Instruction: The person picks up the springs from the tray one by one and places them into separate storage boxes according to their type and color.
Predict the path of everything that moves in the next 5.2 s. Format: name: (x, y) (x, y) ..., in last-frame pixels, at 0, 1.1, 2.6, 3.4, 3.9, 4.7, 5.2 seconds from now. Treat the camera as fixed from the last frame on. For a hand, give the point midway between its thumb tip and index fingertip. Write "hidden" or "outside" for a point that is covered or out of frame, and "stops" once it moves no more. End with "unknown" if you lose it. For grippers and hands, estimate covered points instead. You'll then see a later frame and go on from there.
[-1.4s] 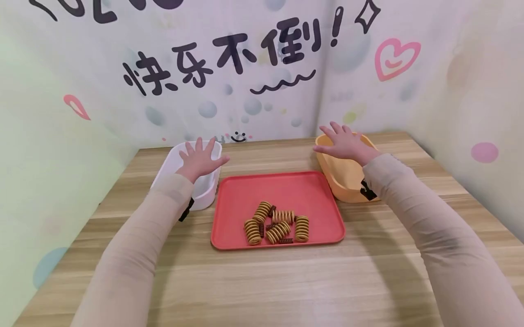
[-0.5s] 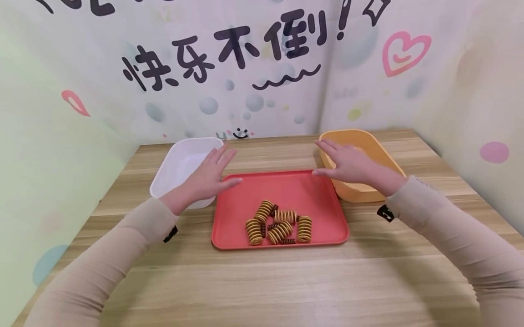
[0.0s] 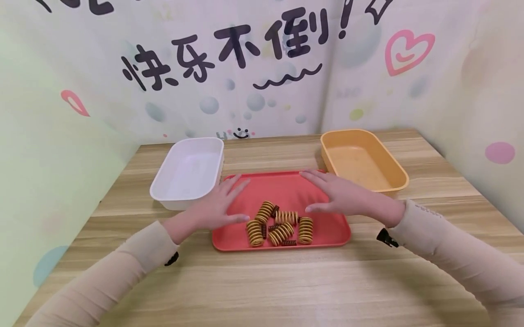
yellow coil spring: (305, 231) (305, 231) (309, 218) (315, 199) (318, 184) (324, 166) (328, 155)
right hand: (302, 191) (302, 226) (310, 219) (315, 201) (318, 185) (324, 169) (329, 161)

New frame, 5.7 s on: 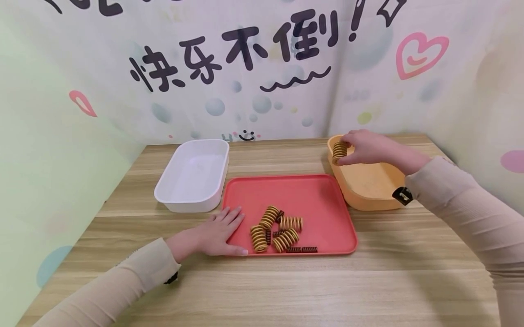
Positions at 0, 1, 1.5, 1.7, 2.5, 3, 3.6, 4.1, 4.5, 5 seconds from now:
yellow coil spring: (340, 152) (345, 145) (349, 145) (349, 147) (346, 149) (343, 152) (342, 155) stops
right hand: (339, 157) (344, 151) (347, 151) (349, 152) (346, 154) (345, 158) (343, 161) (343, 164) stops

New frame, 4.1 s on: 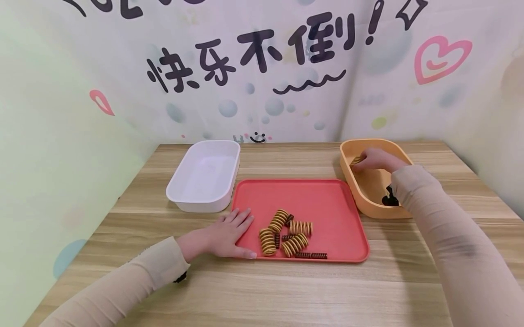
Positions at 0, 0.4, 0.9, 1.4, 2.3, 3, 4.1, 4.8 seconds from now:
right hand: (356, 169) (356, 170) (355, 171) (354, 169) (353, 154) (340, 154) (314, 186) (301, 214)

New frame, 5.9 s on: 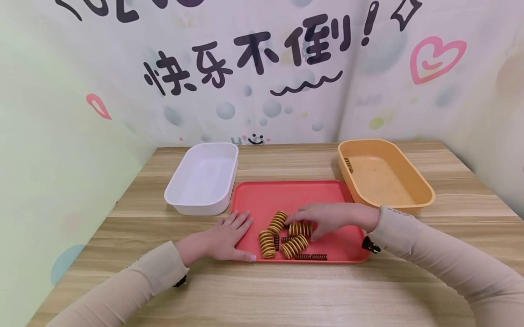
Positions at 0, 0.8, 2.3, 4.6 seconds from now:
yellow coil spring: (300, 229) (301, 229) (310, 211) (336, 166)
right hand: (298, 232) (300, 230) (307, 213) (335, 169)

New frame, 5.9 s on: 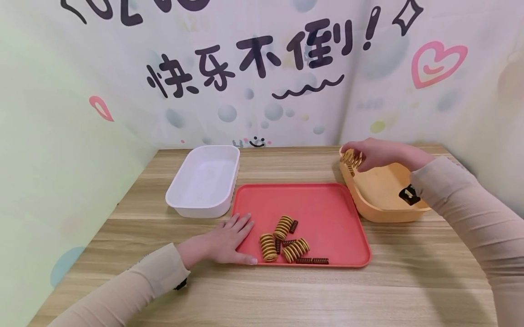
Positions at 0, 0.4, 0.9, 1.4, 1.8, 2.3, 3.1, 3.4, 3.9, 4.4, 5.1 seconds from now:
yellow coil spring: (352, 159) (356, 156) (358, 154) (359, 153) (360, 154) (361, 155) (361, 162) (360, 165) (358, 168) stops
right hand: (349, 162) (352, 159) (355, 157) (356, 156) (358, 156) (359, 158) (358, 164) (356, 166) stops

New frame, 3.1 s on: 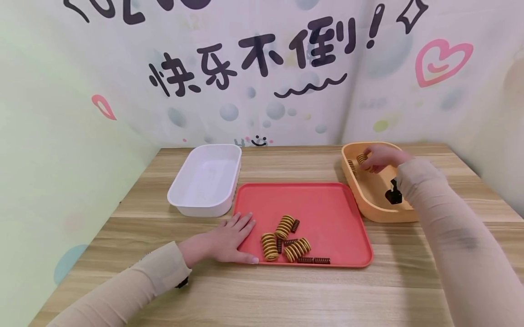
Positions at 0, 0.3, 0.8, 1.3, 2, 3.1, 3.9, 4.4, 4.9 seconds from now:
right hand: (361, 164) (358, 166) (358, 168) (357, 170) (355, 168) (345, 144) (324, 167) (309, 191) (297, 219)

